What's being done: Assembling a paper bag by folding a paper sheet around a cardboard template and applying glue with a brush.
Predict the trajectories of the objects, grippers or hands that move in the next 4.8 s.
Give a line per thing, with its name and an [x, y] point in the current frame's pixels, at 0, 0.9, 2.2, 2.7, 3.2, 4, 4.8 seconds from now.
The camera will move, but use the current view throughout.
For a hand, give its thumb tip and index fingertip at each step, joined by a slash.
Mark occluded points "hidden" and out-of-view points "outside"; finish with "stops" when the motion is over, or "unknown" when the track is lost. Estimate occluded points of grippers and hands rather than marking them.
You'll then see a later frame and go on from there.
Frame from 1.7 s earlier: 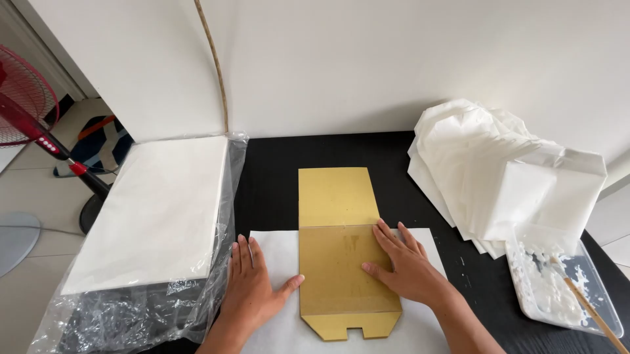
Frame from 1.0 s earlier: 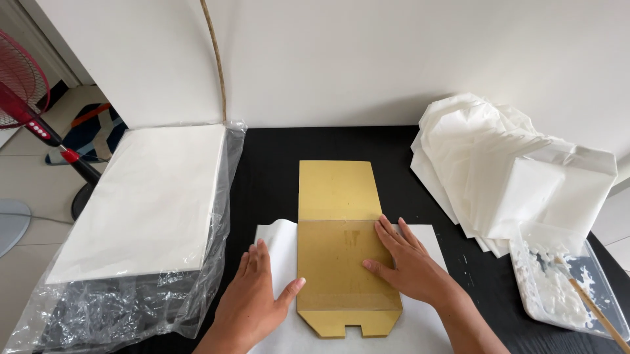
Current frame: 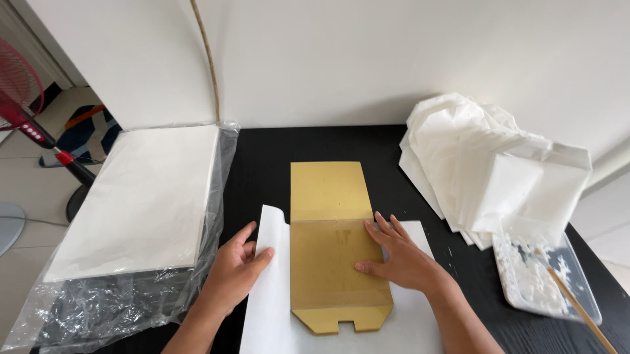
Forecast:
white paper sheet: [337, 340] [325, 270] [326, 282] [336, 307] [336, 305] [330, 294] [331, 302]
left hand: [271, 248]/[250, 222] [304, 262]/[311, 238] [323, 276]/[305, 240] [338, 277]/[317, 240] [334, 269]/[314, 230] [333, 253]/[316, 215] [337, 253]/[320, 218]
right hand: [356, 266]/[369, 221] [357, 265]/[367, 219] [359, 282]/[367, 227] [358, 280]/[367, 228] [358, 284]/[366, 229] [373, 329]/[367, 315] [382, 331]/[359, 312]

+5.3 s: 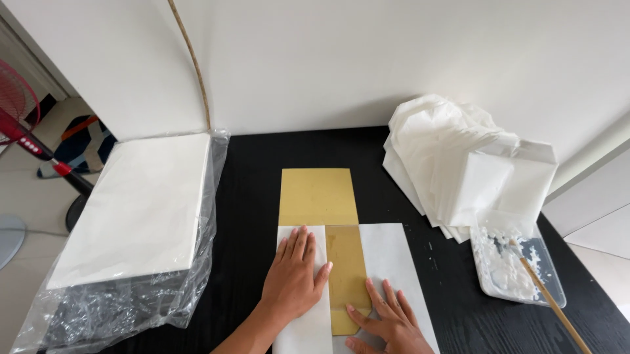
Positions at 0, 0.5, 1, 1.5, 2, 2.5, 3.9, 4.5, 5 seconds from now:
white paper sheet: [325, 300] [380, 297] [380, 295] [377, 299] [377, 300] [331, 289] [339, 275] [338, 294] [341, 292]
left hand: [330, 265]/[312, 234] [329, 271]/[314, 250] [342, 301]/[312, 255] [341, 315]/[310, 269] outside/[312, 275] [323, 306]/[319, 254] [337, 278]/[335, 243] stops
right hand: [351, 342]/[347, 309] [375, 351]/[415, 327] [373, 347]/[416, 320] [372, 338]/[417, 305] [435, 282]/[386, 272] [366, 265]/[366, 239] [346, 307]/[346, 298] [357, 310]/[371, 269] outside/[385, 332]

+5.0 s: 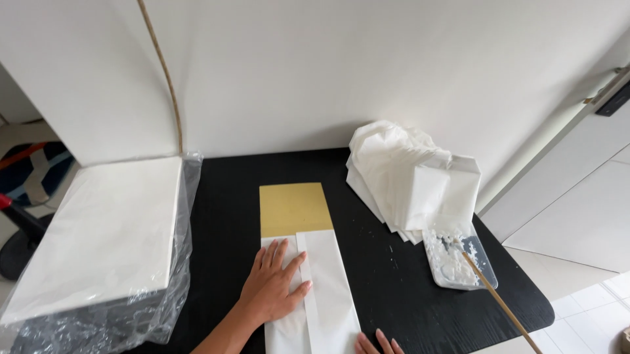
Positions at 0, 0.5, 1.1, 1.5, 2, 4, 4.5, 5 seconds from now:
white paper sheet: [313, 300] [310, 299] [303, 302] [303, 299] [306, 299] [304, 266] [331, 267] [350, 278]
left hand: [310, 279]/[304, 250] [306, 279]/[303, 255] [314, 268]/[302, 256] [321, 276]/[310, 244] [319, 278]/[311, 248] [310, 278]/[289, 240] [299, 271]/[280, 239] [353, 268]/[339, 232]

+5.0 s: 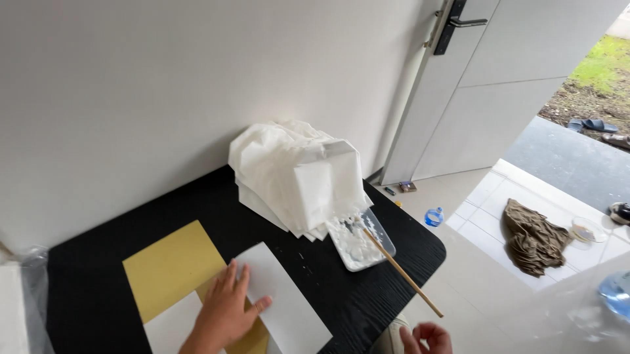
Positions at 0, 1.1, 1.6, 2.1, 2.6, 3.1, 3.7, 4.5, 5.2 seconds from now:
long wooden glue brush: [399, 268] [345, 293] [338, 285] [339, 288] [333, 279] [338, 289] [343, 285] [337, 295] [332, 300]
left hand: [269, 300]/[244, 267] [257, 264]/[257, 254] stops

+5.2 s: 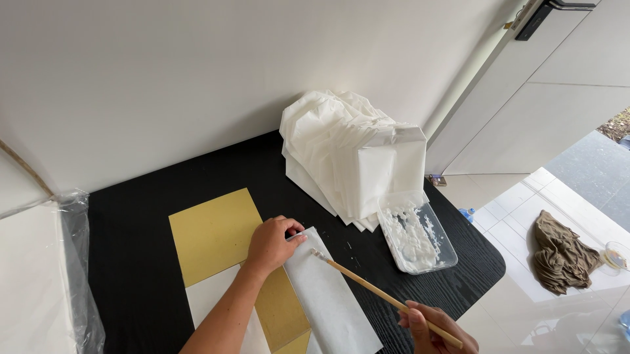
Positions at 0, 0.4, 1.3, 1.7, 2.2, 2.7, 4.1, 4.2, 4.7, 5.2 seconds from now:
long wooden glue brush: [388, 298] [412, 295] [410, 317] [389, 297] [399, 309] [416, 315] [494, 289] [489, 295] [440, 330] outside
right hand: [414, 305]/[409, 303] [453, 313]/[438, 304] [431, 321]/[419, 324] [406, 305]/[396, 308] [417, 315]/[406, 317] [439, 317]/[425, 321] [556, 305]/[539, 300] [554, 309]/[536, 305] [483, 351]/[469, 346] outside

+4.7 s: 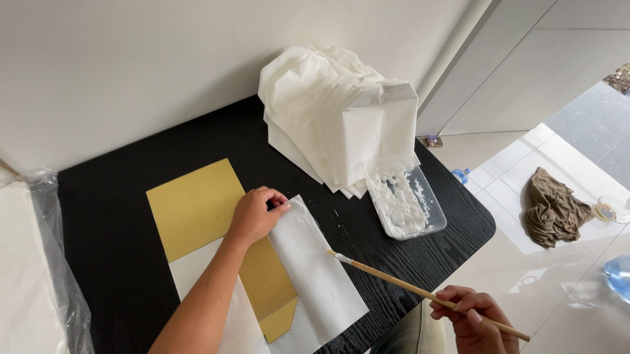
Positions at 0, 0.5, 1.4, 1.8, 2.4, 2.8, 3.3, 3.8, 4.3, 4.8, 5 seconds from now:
long wooden glue brush: [428, 295] [441, 325] [437, 320] [464, 343] [458, 342] [450, 332] [472, 342] [534, 320] [485, 244] [496, 248] [499, 259]
right hand: [470, 314]/[457, 310] [478, 344]/[467, 343] [472, 342]/[464, 346] outside [500, 347]/[475, 352] [493, 336]/[469, 345] [522, 351]/outside [606, 349]/[573, 339] [515, 257]/[496, 250] [550, 264]/[524, 257] [564, 280]/[540, 275]

